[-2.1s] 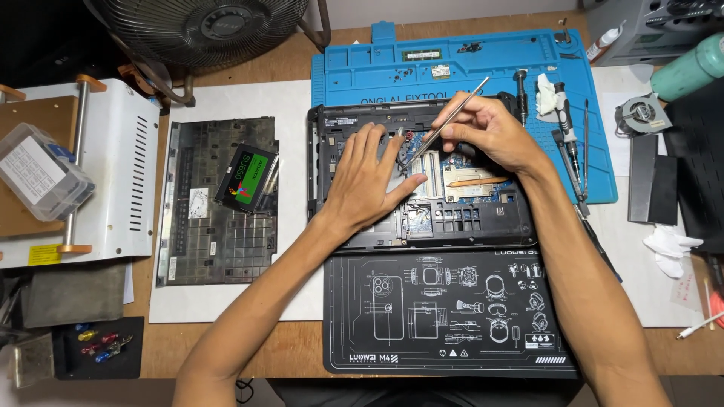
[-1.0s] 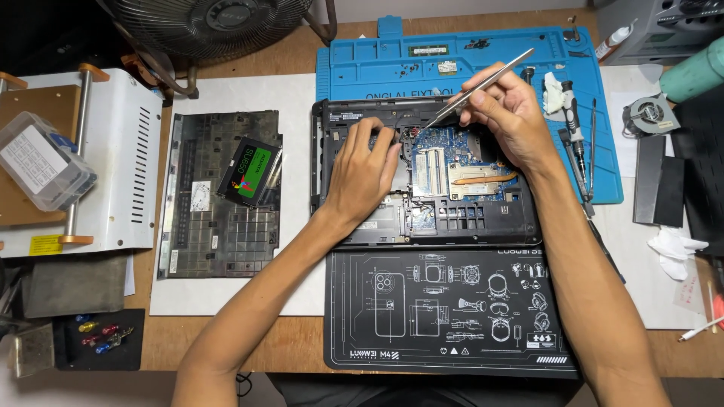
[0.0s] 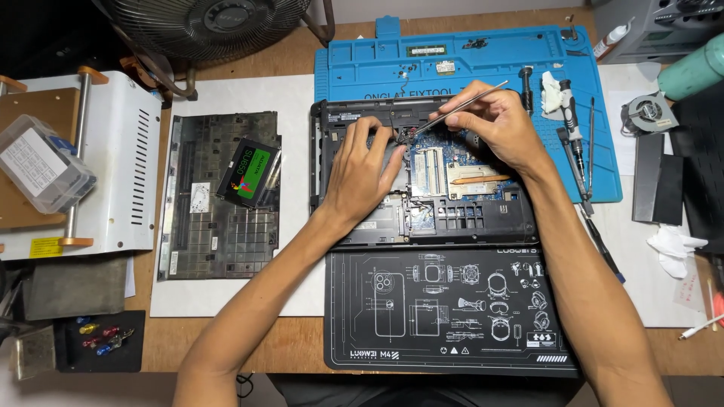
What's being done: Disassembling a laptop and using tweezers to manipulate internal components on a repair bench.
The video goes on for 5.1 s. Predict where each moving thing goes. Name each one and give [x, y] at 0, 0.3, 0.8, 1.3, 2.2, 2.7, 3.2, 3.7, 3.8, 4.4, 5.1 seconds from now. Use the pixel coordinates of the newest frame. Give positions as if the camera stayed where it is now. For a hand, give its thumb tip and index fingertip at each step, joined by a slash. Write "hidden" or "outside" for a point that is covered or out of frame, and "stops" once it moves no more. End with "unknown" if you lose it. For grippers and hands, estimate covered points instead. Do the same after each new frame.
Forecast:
long metal tweezers: [459, 109] [463, 105] [469, 92] [469, 91] [469, 91] [472, 88] [466, 96] [466, 98] [466, 97] [457, 122] [454, 140]
thin black antenna wire: [394, 104] [395, 104] [407, 98] [411, 96] [411, 97] [416, 102] stops
right hand: [443, 117]/[441, 106] [444, 112]/[444, 102] [457, 101]/[459, 93] [460, 97]/[462, 90] [460, 96]/[462, 89] [464, 93]/[467, 84] [458, 102]/[460, 91] [456, 103]/[456, 94] [457, 101]/[459, 93] [452, 123]/[447, 117] [451, 145]/[444, 141]

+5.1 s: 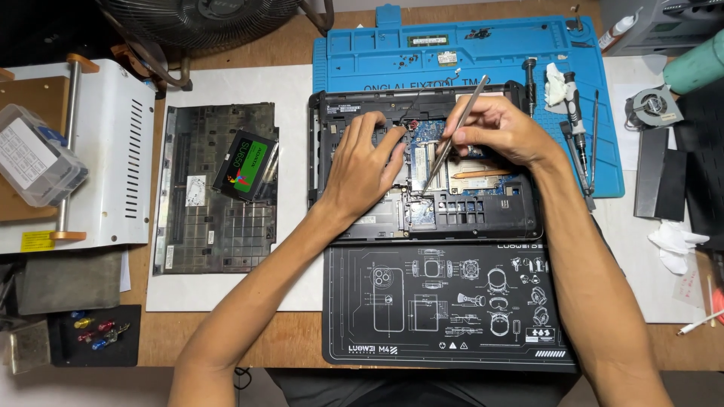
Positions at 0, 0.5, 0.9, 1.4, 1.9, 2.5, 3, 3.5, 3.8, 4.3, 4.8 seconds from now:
long metal tweezers: [455, 133] [458, 118] [457, 118] [448, 130] [450, 130] [453, 121] [446, 134] [452, 122] [455, 113] [448, 128] [453, 119]
left hand: [398, 147]/[399, 135] [408, 177]/[407, 170] [406, 168]/[403, 169] [404, 163]/[399, 166] [408, 163]/[401, 167] [412, 162]/[402, 165] [404, 151]/[399, 158] [402, 148]/[394, 154] [401, 146]/[393, 152] [401, 145]/[392, 152] [415, 159]/[399, 158]
right hand: [452, 138]/[445, 134] [456, 116]/[454, 112] [454, 119]/[450, 111] [443, 136]/[435, 129] [441, 136]/[435, 130] [445, 125]/[441, 119] [440, 142]/[432, 135] [445, 127]/[437, 118] [448, 123]/[440, 115] [441, 133]/[436, 129] [445, 120]/[442, 115]

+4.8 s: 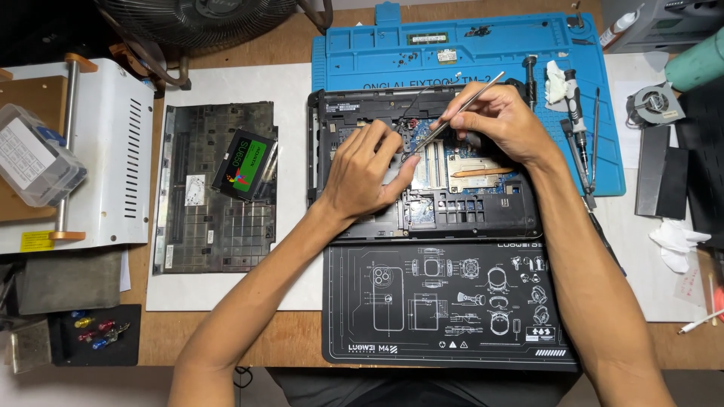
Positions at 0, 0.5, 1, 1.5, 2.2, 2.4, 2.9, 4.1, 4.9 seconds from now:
long metal tweezers: [452, 118] [460, 106] [463, 103] [465, 102] [459, 107] [456, 110] [462, 103] [454, 108] [453, 109]
left hand: [414, 158]/[398, 157] [399, 148]/[396, 150] [399, 146]/[395, 150] [402, 143]/[390, 150] [399, 142]/[388, 148] [400, 142]/[389, 149] [404, 147]/[391, 151] [403, 145]/[390, 145] [402, 142]/[389, 143]

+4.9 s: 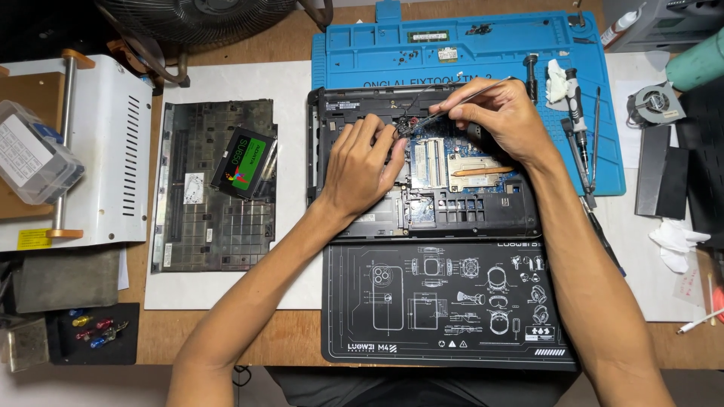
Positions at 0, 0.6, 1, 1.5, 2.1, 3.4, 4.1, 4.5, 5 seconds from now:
long metal tweezers: [455, 107] [458, 102] [462, 98] [460, 97] [466, 92] [467, 92] [470, 89] stops
thin black antenna wire: [415, 94] [411, 94] [403, 93] [403, 93] [417, 90] [397, 84] [416, 91] stops
left hand: [403, 140]/[390, 141] [400, 139]/[389, 142] [391, 136]/[386, 139] [398, 141]/[398, 136] [402, 143]/[409, 120] [380, 146]/[400, 111] [381, 147]/[403, 115] [387, 146]/[402, 121] [390, 148]/[406, 126]
right hand: [449, 108]/[442, 108] [453, 104]/[448, 105] [451, 103]/[448, 102] [453, 102]/[449, 100] [456, 96]/[453, 93] [454, 99]/[448, 91] [457, 93]/[454, 95] [461, 86]/[461, 86] [465, 84]/[463, 86]

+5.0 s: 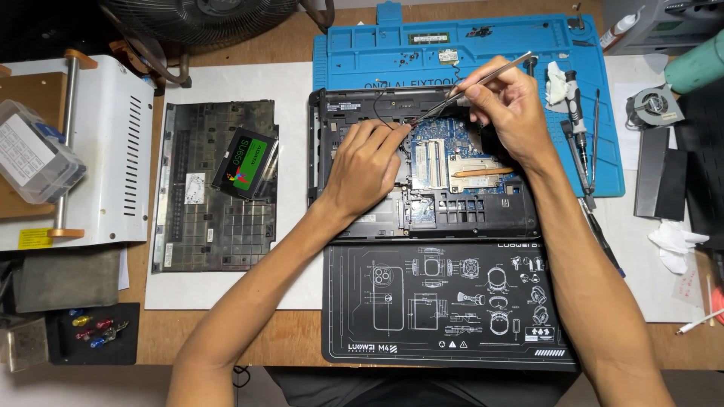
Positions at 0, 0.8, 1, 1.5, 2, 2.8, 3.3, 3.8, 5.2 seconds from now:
long metal tweezers: [472, 88] [477, 84] [487, 79] [492, 81] [447, 101] [427, 115] [425, 115] [433, 109] [429, 123]
thin black antenna wire: [414, 94] [417, 93] [417, 94] [414, 93] [419, 97] [432, 92] [431, 92] [429, 97] [434, 107]
right hand: [466, 85]/[464, 87] [474, 81]/[475, 81] [480, 75]/[478, 76] [483, 74]/[476, 91] [427, 114]/[429, 119] [416, 128]/[415, 115] [418, 124]/[420, 114] [422, 116]/[420, 113] [419, 137]/[423, 127]

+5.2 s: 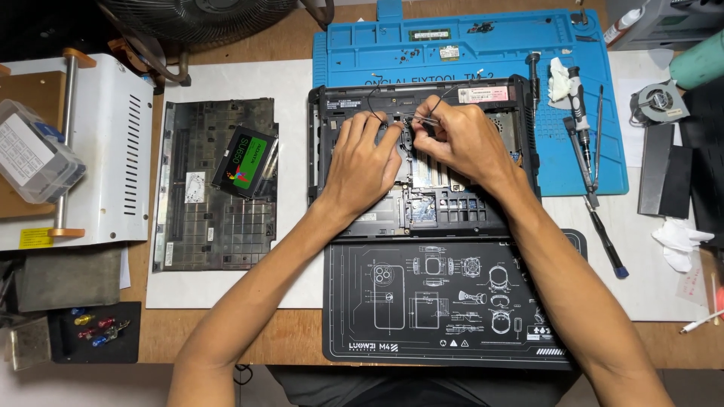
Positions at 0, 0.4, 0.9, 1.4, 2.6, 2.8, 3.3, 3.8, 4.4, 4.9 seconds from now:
long metal tweezers: [428, 121] [424, 120] [430, 117] [428, 117] [429, 120] [422, 130] [429, 112] [435, 108] [440, 107] [435, 110]
thin black antenna wire: [432, 105] [434, 105] [433, 105] [432, 107] [415, 98] [412, 97] [425, 100] [439, 89] [435, 92] [431, 87]
left hand: [388, 144]/[398, 129] [389, 141]/[394, 138] [393, 138]/[396, 138] [392, 137]/[396, 137] [388, 132]/[397, 130] [389, 134]/[394, 135] [391, 135]/[410, 117] [384, 142]/[393, 140] [398, 147]/[410, 126] [398, 144]/[412, 118]
right hand: [417, 136]/[421, 125] [416, 139]/[421, 129] [419, 133]/[425, 126] [417, 132]/[424, 129] [415, 126]/[408, 122] [407, 133]/[401, 126] [414, 120]/[415, 112] [423, 120]/[424, 114] [420, 111]/[428, 107] [425, 113]/[424, 103]

